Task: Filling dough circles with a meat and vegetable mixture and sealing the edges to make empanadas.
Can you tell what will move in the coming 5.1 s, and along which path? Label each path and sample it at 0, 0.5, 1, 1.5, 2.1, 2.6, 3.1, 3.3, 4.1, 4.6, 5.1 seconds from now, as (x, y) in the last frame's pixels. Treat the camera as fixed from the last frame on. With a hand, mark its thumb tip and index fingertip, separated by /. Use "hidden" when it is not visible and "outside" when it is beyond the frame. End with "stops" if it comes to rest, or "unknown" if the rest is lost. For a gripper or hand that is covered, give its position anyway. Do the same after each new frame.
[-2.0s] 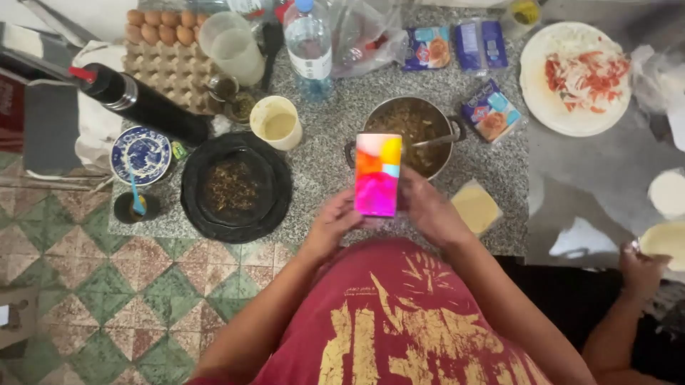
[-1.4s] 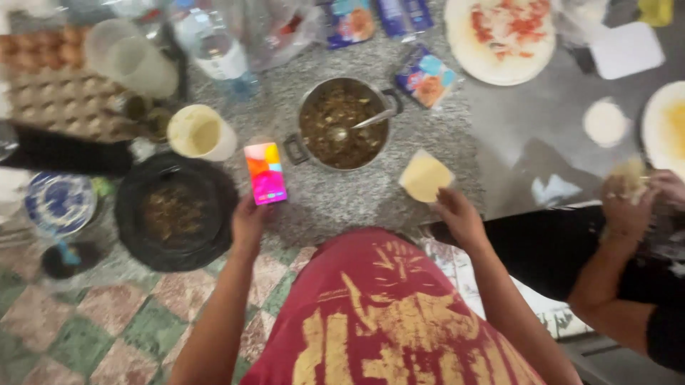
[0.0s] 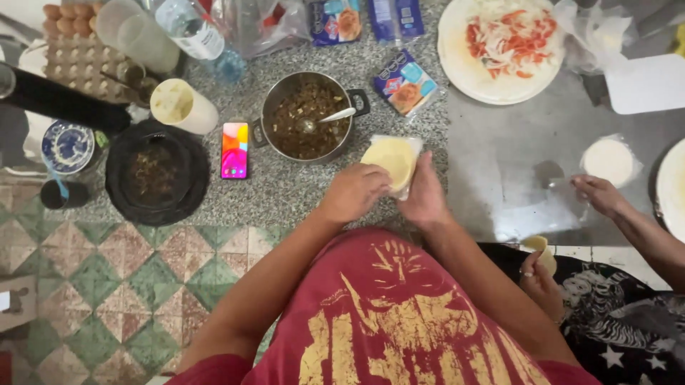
stack of dough circles on plastic: (391, 164) (377, 183) (392, 190) stops
dough circle (empanada): hidden hidden (340, 173) (372, 202) (427, 186) (454, 199) (340, 190) (286, 190) (257, 162) (249, 155) (291, 129)
metal spoon: (330, 118) (330, 118) (330, 118) (330, 118) (330, 118) (330, 118) (330, 118) (324, 123) (326, 137) (329, 135) (334, 127)
left hand: (388, 187)/(390, 182) (362, 182)/(371, 174) (339, 188)/(344, 182) (376, 185)/(377, 175) (394, 197)/(395, 195) (398, 148)/(398, 132) (324, 160)/(348, 162) (268, 174)/(294, 159) (237, 142)/(262, 138) (233, 136)/(254, 132) (270, 115)/(291, 111)
right hand: (427, 148)/(390, 143) (380, 185)/(384, 172) (401, 186)/(421, 163) (392, 185)/(377, 177) (441, 186)/(440, 176) (480, 194)/(486, 171) (352, 167)/(349, 143) (335, 132)/(331, 118) (321, 138)/(324, 139) (335, 137)/(335, 137) (342, 131)/(341, 128)

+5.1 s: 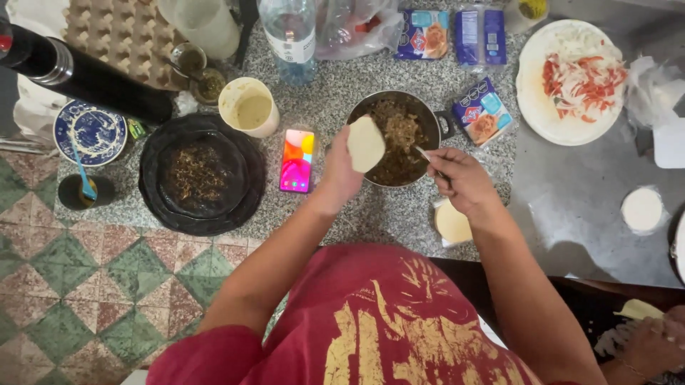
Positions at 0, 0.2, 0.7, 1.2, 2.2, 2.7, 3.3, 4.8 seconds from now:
dough circle (empanada): (365, 143) (392, 133) (389, 130) (380, 126) (385, 125) (382, 120) (382, 117) (403, 157)
metal spoon: (421, 152) (406, 148) (404, 151) (413, 154) (397, 141) (405, 146) (414, 160) hidden
left hand: (348, 127)/(364, 123) (370, 116)/(389, 113) (367, 112)/(388, 109) (361, 108)/(384, 102) (363, 105)/(388, 95) (358, 103)/(381, 90) (359, 100)/(381, 89) (395, 140)/(393, 133)
right hand: (433, 158)/(429, 154) (413, 165)/(409, 153) (410, 177)/(408, 164) (423, 183)/(419, 165) (404, 170)/(400, 147) (411, 180)/(407, 157) (433, 193)/(424, 168) (426, 152)/(421, 154)

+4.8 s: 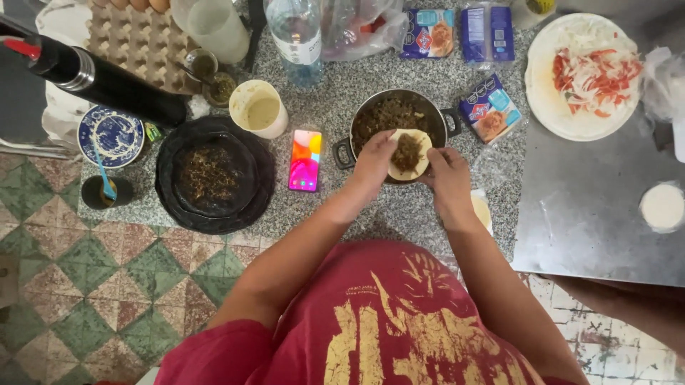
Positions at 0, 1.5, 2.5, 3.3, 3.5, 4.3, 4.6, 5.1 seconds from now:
dough circle (empanada): (408, 154) (411, 169) (424, 177) (425, 181) (438, 183) (442, 182) (445, 182) (435, 171)
left hand: (399, 137)/(398, 130) (401, 155)/(414, 154) (423, 161)/(423, 162) (428, 176)/(428, 170) (429, 175)/(430, 170) (445, 172)/(438, 163) (444, 169)/(439, 163) (441, 176)/(434, 159)
right hand: (431, 148)/(427, 151) (433, 172)/(431, 161) (431, 176)/(432, 166) (434, 174)/(428, 172) (447, 175)/(439, 174) (446, 174)/(440, 170) (449, 174)/(442, 172) (449, 164)/(447, 150)

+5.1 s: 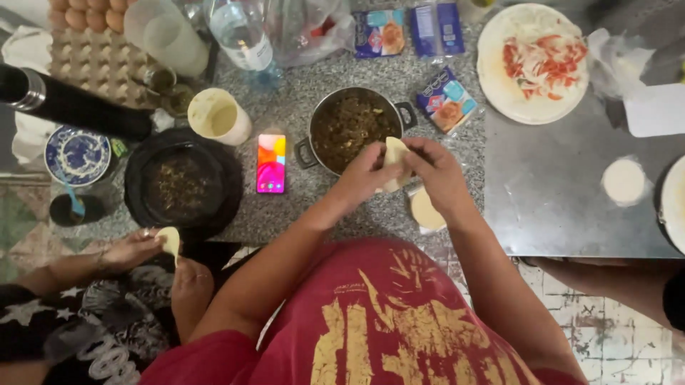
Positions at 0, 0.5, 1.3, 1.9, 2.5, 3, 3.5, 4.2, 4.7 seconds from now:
dough circle (empanada): (395, 163) (395, 178) (392, 188) (399, 181) (393, 178) (393, 162) (395, 158) (414, 150) (414, 150)
left hand: (401, 167)/(395, 152) (397, 176)/(396, 169) (398, 165)/(397, 169) (403, 160)/(403, 162) (388, 149)/(395, 158) (409, 177)/(391, 148) (409, 169)/(391, 144) (424, 168)/(407, 137) (424, 170)/(405, 139)
right hand: (405, 154)/(404, 141) (404, 162)/(403, 152) (401, 171)/(407, 164) (409, 170)/(417, 159) (404, 167)/(411, 158) (405, 163)/(413, 158) (406, 166)/(416, 159) (428, 158)/(436, 149) (428, 160)/(438, 149)

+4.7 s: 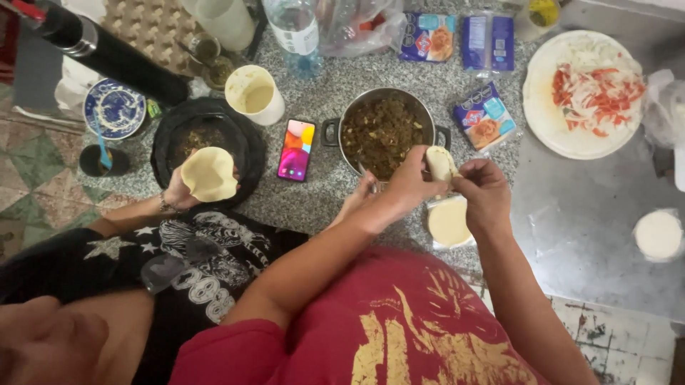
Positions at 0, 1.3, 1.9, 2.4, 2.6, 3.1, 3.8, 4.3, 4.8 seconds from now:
dough circle (empanada): (440, 165) (438, 160) (443, 167) (444, 163) (448, 172) (470, 199) (495, 219) (498, 227) (498, 227)
left hand: (447, 187)/(433, 153) (442, 181)/(427, 147) (447, 187)/(433, 152) (448, 180)/(434, 150) (450, 178)/(441, 154) (468, 211)/(461, 178) (441, 240)/(436, 239) (446, 234)/(455, 231) (453, 222)/(448, 224)
right hand: (452, 178)/(465, 169) (449, 184)/(459, 182) (451, 188)/(463, 188) (452, 190)/(457, 183) (458, 191)/(478, 188) (469, 206)/(477, 195) (492, 225)/(500, 213) (503, 261)/(511, 246) (454, 266)/(456, 236)

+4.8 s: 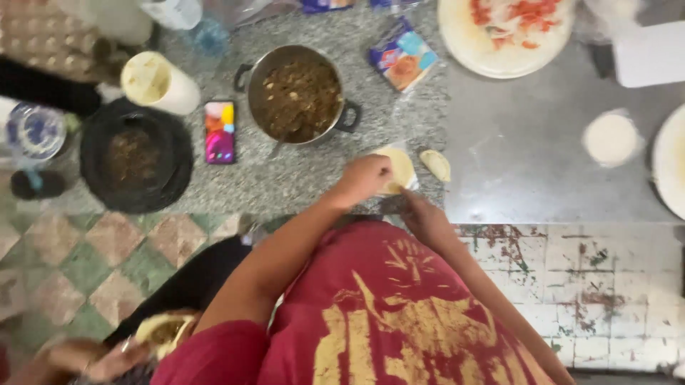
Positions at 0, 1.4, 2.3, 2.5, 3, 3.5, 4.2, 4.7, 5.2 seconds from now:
dough circle: hidden (436, 170) (430, 180) (343, 163) (231, 156) (250, 140) (247, 139) stops
metal spoon: (278, 147) (278, 147) (278, 147) (278, 147) (283, 135) (290, 111) (298, 79) (291, 114) (292, 122)
left hand: (391, 172)/(388, 175) (443, 185)/(435, 187) (405, 135)/(428, 143) (340, 199)/(363, 133) (205, 134)/(234, 126) (230, 122)/(256, 115) (228, 120)/(255, 112) (223, 120)/(253, 114) (220, 121)/(251, 115)
right hand: (402, 215)/(398, 186) (455, 171)/(443, 176) (443, 186)/(447, 160) (387, 144)/(390, 119) (284, 153)/(291, 147) (320, 109)/(325, 102) (324, 104)/(315, 94) (297, 126)/(300, 123) (303, 127)/(300, 121)

